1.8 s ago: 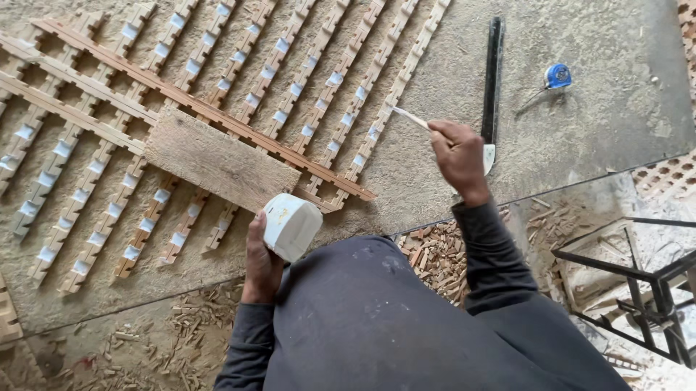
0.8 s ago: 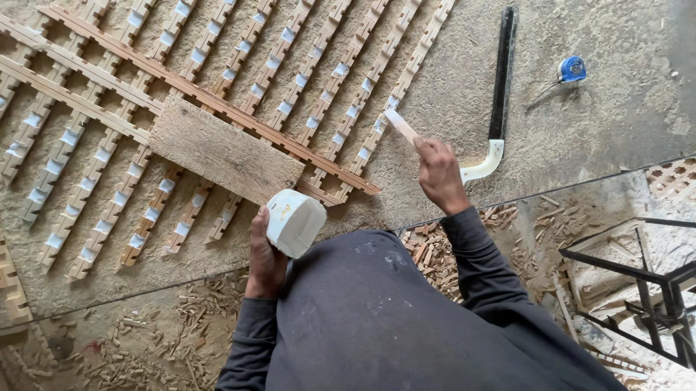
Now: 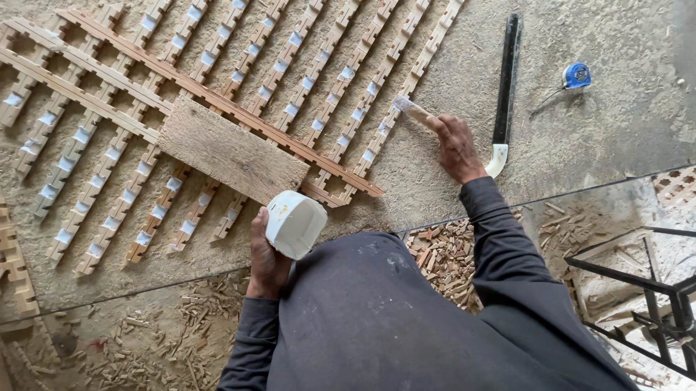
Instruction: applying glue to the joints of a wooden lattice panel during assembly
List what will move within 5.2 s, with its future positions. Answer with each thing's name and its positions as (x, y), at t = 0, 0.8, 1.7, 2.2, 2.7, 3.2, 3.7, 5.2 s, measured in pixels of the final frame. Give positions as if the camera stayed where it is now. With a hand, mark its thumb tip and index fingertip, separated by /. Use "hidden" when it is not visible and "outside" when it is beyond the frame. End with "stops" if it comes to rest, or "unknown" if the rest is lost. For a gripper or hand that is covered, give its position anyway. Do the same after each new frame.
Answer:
white plastic glue container: (296, 225) (284, 219) (267, 217) (266, 217) (263, 222) (243, 217) (209, 207) (243, 210)
flat wooden glue stick: (420, 114) (324, 215) (297, 216) (269, 209) (271, 240) (266, 220) (254, 233) (305, 190)
left hand: (261, 205)/(291, 196) (247, 204)/(277, 194) (232, 216)/(254, 197) (237, 204)/(261, 192) (232, 206)/(261, 194) (204, 220)/(229, 192) (146, 219)/(167, 181) (193, 204)/(202, 170)
right hand: (443, 136)/(428, 123) (384, 217)/(348, 215) (312, 221)/(300, 218) (278, 213)/(266, 216) (296, 236)/(272, 249) (300, 228)/(285, 226) (300, 261)/(264, 237) (345, 201)/(315, 197)

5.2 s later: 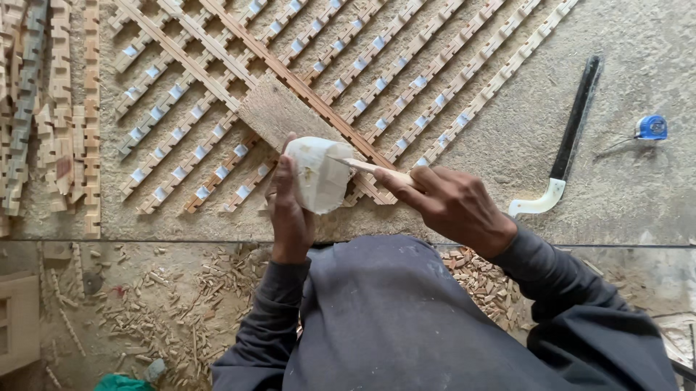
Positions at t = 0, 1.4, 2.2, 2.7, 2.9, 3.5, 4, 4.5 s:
white plastic glue container: (319, 174) (308, 178) (312, 187) (315, 189) stops
flat wooden glue stick: (375, 171) (352, 236) (415, 39) (395, 8) (388, 9) (397, 6) (418, 32) (408, 39)
left hand: (283, 156)/(291, 131) (260, 183)/(262, 144) (276, 171)/(298, 159) (285, 174)/(298, 165) (283, 173)/(296, 164) (281, 173)/(297, 164) (287, 173)/(300, 165) (285, 170)/(302, 161)
right hand: (410, 189)/(384, 178) (373, 242)/(349, 219) (429, 62)/(424, 46) (414, 21)/(401, 11) (409, 29)/(397, 13) (410, 32)/(405, 19) (428, 50)/(424, 37) (417, 62)/(414, 49)

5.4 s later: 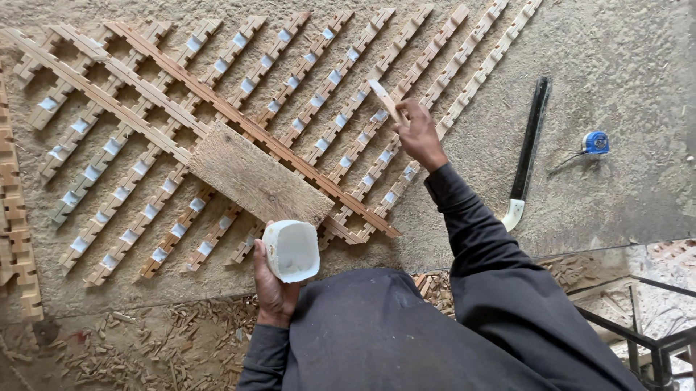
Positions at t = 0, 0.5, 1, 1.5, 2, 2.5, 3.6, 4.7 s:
white plastic glue container: (291, 251) (295, 242) (293, 242) (297, 247) (295, 253) (294, 266) (294, 259) (286, 261)
flat wooden glue stick: (388, 103) (397, 79) (363, 183) (322, 244) (301, 267) (306, 295) (327, 272) (403, 89)
left hand: (251, 238)/(278, 222) (261, 236)/(285, 223) (254, 231)/(284, 215) (263, 239)/(292, 223) (270, 237)/(298, 225) (271, 246)/(301, 236) (259, 244)/(295, 228) (253, 249)/(280, 235)
right hand: (392, 128)/(394, 109) (417, 99)/(408, 87) (402, 189)/(388, 182) (339, 249)/(330, 246) (318, 276)/(317, 278) (322, 288)/(313, 297) (346, 257)/(328, 259) (411, 106)/(410, 98)

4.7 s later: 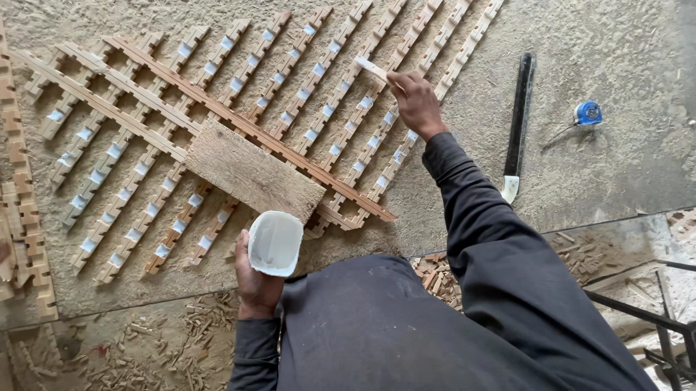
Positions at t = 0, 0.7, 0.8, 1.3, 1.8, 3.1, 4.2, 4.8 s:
white plastic glue container: (275, 243) (275, 241) (278, 239) (302, 235) (306, 243) (283, 249) (290, 243) (313, 239)
flat wooden glue stick: (380, 73) (387, 73) (378, 90) (322, 233) (321, 251) (420, 97) (413, 95) (331, 253)
left hand: (242, 232)/(268, 220) (240, 231)/(268, 216) (243, 228)/(270, 213) (268, 215)/(302, 208) (274, 223)/(305, 217) (250, 233)/(278, 220) (256, 226)/(288, 215) (273, 228)/(297, 226)
right hand: (389, 89)/(388, 81) (407, 97)/(399, 86) (402, 110)/(391, 101) (338, 233)/(348, 245) (328, 241)/(346, 254) (431, 114)/(426, 98) (432, 114)/(426, 105) (339, 250)/(347, 258)

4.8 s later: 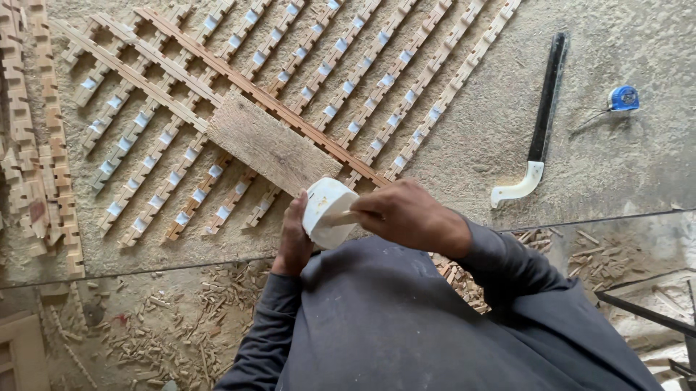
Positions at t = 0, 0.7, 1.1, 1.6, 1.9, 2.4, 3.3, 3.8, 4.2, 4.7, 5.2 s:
white plastic glue container: (329, 212) (324, 211) (310, 219) (313, 217) (312, 216) (315, 217) (316, 212) (328, 215) (331, 217) (320, 210) (314, 212)
flat wooden glue stick: (348, 217) (359, 204) (461, 79) (450, 86) (449, 88) (473, 101) (469, 104) (346, 223) (341, 224) (377, 186) (425, 19)
left hand: (291, 198)/(315, 198) (293, 181)/(329, 180) (280, 199)/(303, 190) (282, 195)/(307, 187) (282, 194)/(307, 186) (284, 195)/(310, 188) (287, 190)/(313, 183) (297, 195)/(323, 197) (310, 192)/(337, 200) (294, 184)/(324, 181) (284, 192)/(311, 187)
right hand: (357, 215)/(364, 223) (394, 185)/(380, 183) (476, 100)/(479, 81) (464, 102)/(464, 91) (466, 107)/(464, 100) (488, 119)/(485, 109) (489, 126)/(483, 116) (359, 225)/(366, 229) (352, 228)/(359, 235) (406, 164)/(393, 167) (443, 36)/(439, 27)

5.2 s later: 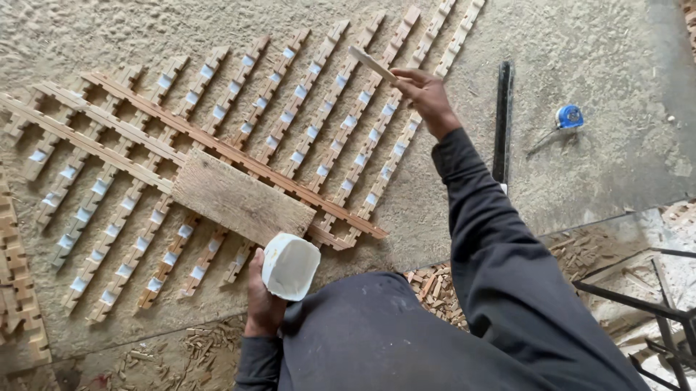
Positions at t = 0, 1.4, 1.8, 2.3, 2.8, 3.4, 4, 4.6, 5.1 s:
white plastic glue container: (290, 266) (284, 255) (294, 256) (295, 267) (300, 272) (301, 267) (308, 268) (275, 285) (286, 279)
flat wooden glue stick: (377, 67) (340, 125) (312, 253) (301, 277) (314, 285) (325, 269) (323, 280) (380, 174) (381, 67)
left hand: (257, 251)/(285, 239) (250, 241)/(279, 232) (260, 240)/(291, 230) (265, 248)/(298, 239) (271, 247)/(307, 240) (271, 246)/(301, 240) (285, 247)/(310, 249) (237, 270)/(271, 253) (251, 265)/(277, 247)
right hand: (396, 82)/(391, 73) (375, 125)/(364, 119) (328, 244)/(322, 251) (316, 281)/(315, 283) (323, 282)/(312, 285) (342, 262)/(330, 263) (333, 276)/(323, 275) (415, 162)/(401, 165) (397, 81)/(392, 70)

